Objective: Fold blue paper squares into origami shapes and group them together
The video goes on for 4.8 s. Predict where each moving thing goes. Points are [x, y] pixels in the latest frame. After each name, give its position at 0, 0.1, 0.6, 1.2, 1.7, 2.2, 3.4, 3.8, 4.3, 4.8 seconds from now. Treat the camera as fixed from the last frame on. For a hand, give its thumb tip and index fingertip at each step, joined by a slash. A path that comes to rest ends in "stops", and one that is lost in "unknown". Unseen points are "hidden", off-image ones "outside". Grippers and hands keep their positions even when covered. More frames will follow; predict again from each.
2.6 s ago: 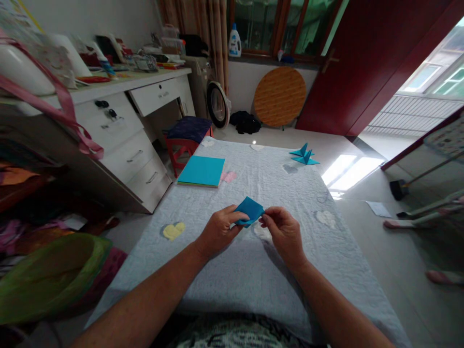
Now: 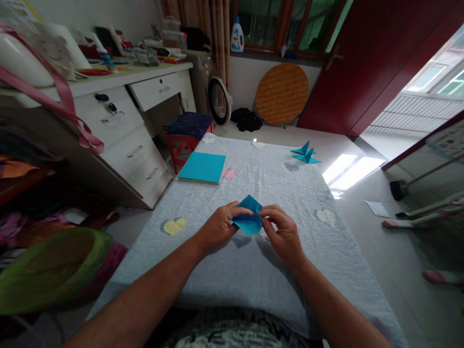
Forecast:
left hand: [246, 224]/[256, 217] [246, 223]/[254, 217] [245, 223]/[253, 217] [245, 223]/[249, 221] [244, 222]/[252, 216] [245, 223]/[251, 222] [249, 223]/[246, 211] [248, 219]/[244, 196] [254, 222]/[253, 219] [256, 222]/[253, 220]
right hand: [263, 219]/[257, 217] [263, 220]/[256, 219] [261, 227]/[252, 221] [260, 228]/[250, 221] [258, 229]/[251, 224] [263, 218]/[260, 220] [256, 223]/[251, 222] [258, 221]/[252, 226] [258, 219]/[252, 222] [257, 219]/[257, 224]

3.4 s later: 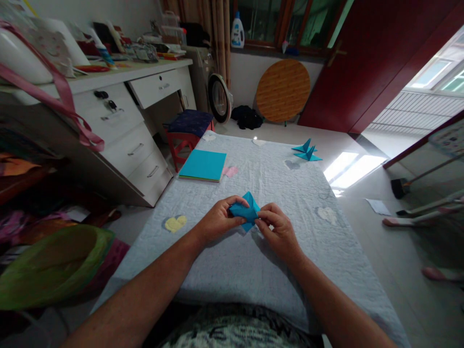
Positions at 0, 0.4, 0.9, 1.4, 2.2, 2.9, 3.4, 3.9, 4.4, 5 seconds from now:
partly folded blue origami paper: [246, 211] [248, 208] [249, 204] [251, 204] [252, 205] [253, 207] [255, 214] [252, 211] [255, 218] [251, 210]
left hand: [250, 221]/[247, 208] [249, 217]/[245, 194] [255, 219]/[254, 216] [257, 220]/[255, 218] [256, 222]/[256, 219] [261, 220]/[259, 217] [262, 225]/[254, 229] [261, 223]/[260, 219] [262, 230]/[252, 231] [249, 216]/[251, 201]
right hand: [257, 220]/[252, 219] [259, 218]/[253, 223] [259, 216]/[253, 219] [258, 216]/[258, 221] [256, 220]/[250, 223] [258, 215]/[260, 220] [268, 209]/[268, 213] [254, 217]/[256, 217] [268, 207]/[269, 214] [260, 215]/[262, 220]

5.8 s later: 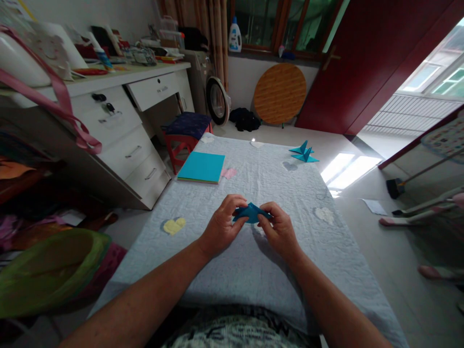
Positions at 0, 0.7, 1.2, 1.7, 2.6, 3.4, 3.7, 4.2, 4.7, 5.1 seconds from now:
left hand: [246, 216]/[248, 208] [249, 219]/[253, 212] [247, 218]/[255, 218] [245, 219]/[257, 219] [248, 222]/[251, 221] [248, 220]/[250, 220] [247, 224]/[251, 224] [247, 223]/[255, 211] [249, 227]/[256, 226] [249, 231]/[257, 232]
right hand: [259, 216]/[257, 217] [257, 219]/[257, 217] [258, 222]/[257, 213] [258, 221]/[256, 216] [254, 219]/[253, 219] [266, 209]/[264, 213] [264, 212]/[263, 215] [264, 214]/[264, 218] [260, 217]/[259, 216] [256, 218]/[259, 220]

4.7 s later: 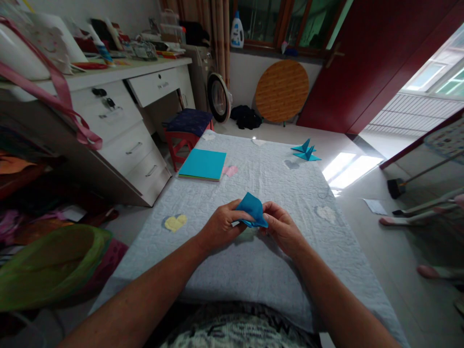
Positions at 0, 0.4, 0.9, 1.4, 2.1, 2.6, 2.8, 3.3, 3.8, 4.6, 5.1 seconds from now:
partly folded blue origami paper: [252, 210] [252, 214] [246, 206] [247, 207] [248, 208] [248, 209] [250, 211] [251, 214] [252, 220] [252, 222] [253, 226]
left hand: [250, 225]/[258, 224] [251, 229]/[259, 230] [252, 220]/[251, 220] [253, 221]/[250, 220] [253, 223]/[253, 223] [252, 222]/[253, 220] [253, 223]/[253, 223] [254, 229]/[253, 230] [253, 233]/[255, 234] [252, 230]/[255, 232] [248, 228]/[254, 227]
right hand: [262, 215]/[261, 214] [258, 216]/[261, 218] [263, 213]/[266, 216] [264, 215]/[260, 215] [261, 224]/[253, 218] [259, 222]/[254, 220] [262, 212]/[259, 217] [258, 215]/[260, 224] [260, 215]/[259, 225] [254, 222]/[257, 228] [254, 222]/[258, 224]

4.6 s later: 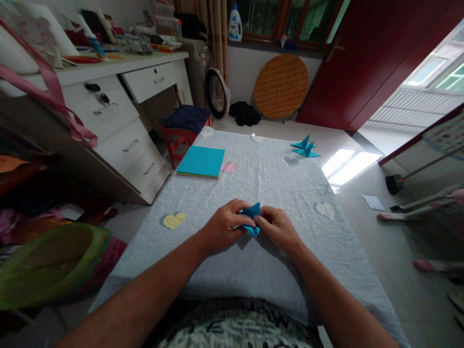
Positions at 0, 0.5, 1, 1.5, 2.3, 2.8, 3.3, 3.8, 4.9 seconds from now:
partly folded blue origami paper: [252, 218] [252, 223] [246, 206] [244, 204] [243, 203] [243, 204] [241, 215] [241, 219] [246, 212]
left hand: [251, 227]/[254, 229] [247, 225]/[254, 224] [249, 218]/[250, 217] [250, 215]/[246, 214] [249, 213]/[246, 214] [250, 214]/[245, 202] [250, 211]/[246, 210] [250, 211]/[245, 214] [241, 199]/[249, 197]
right hand: [254, 219]/[256, 225] [254, 218]/[257, 221] [262, 217]/[259, 214] [260, 215]/[256, 218] [254, 218]/[256, 219] [255, 217]/[259, 224] [251, 218]/[255, 226] [250, 218]/[252, 226] [254, 212]/[254, 221]

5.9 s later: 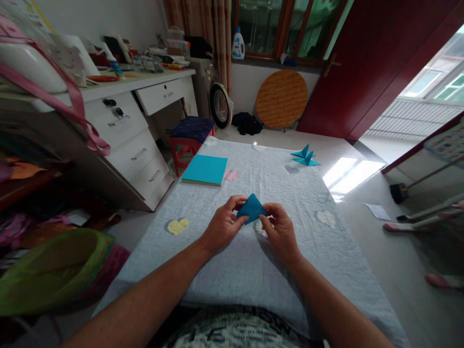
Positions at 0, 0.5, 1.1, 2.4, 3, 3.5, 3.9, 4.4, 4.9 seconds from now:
left hand: [249, 217]/[248, 200] [248, 217]/[250, 212] [247, 216]/[255, 216] [243, 218]/[255, 212] [245, 222]/[254, 220] [247, 221]/[255, 217] [245, 218]/[252, 212] [251, 217]/[251, 219] [255, 220]/[252, 218]
right hand: [260, 216]/[261, 211] [260, 216]/[260, 207] [266, 213]/[265, 212] [266, 216]/[264, 213] [265, 217]/[259, 214] [263, 222]/[251, 217] [260, 224]/[250, 221] [260, 222]/[256, 217] [260, 221]/[256, 219]

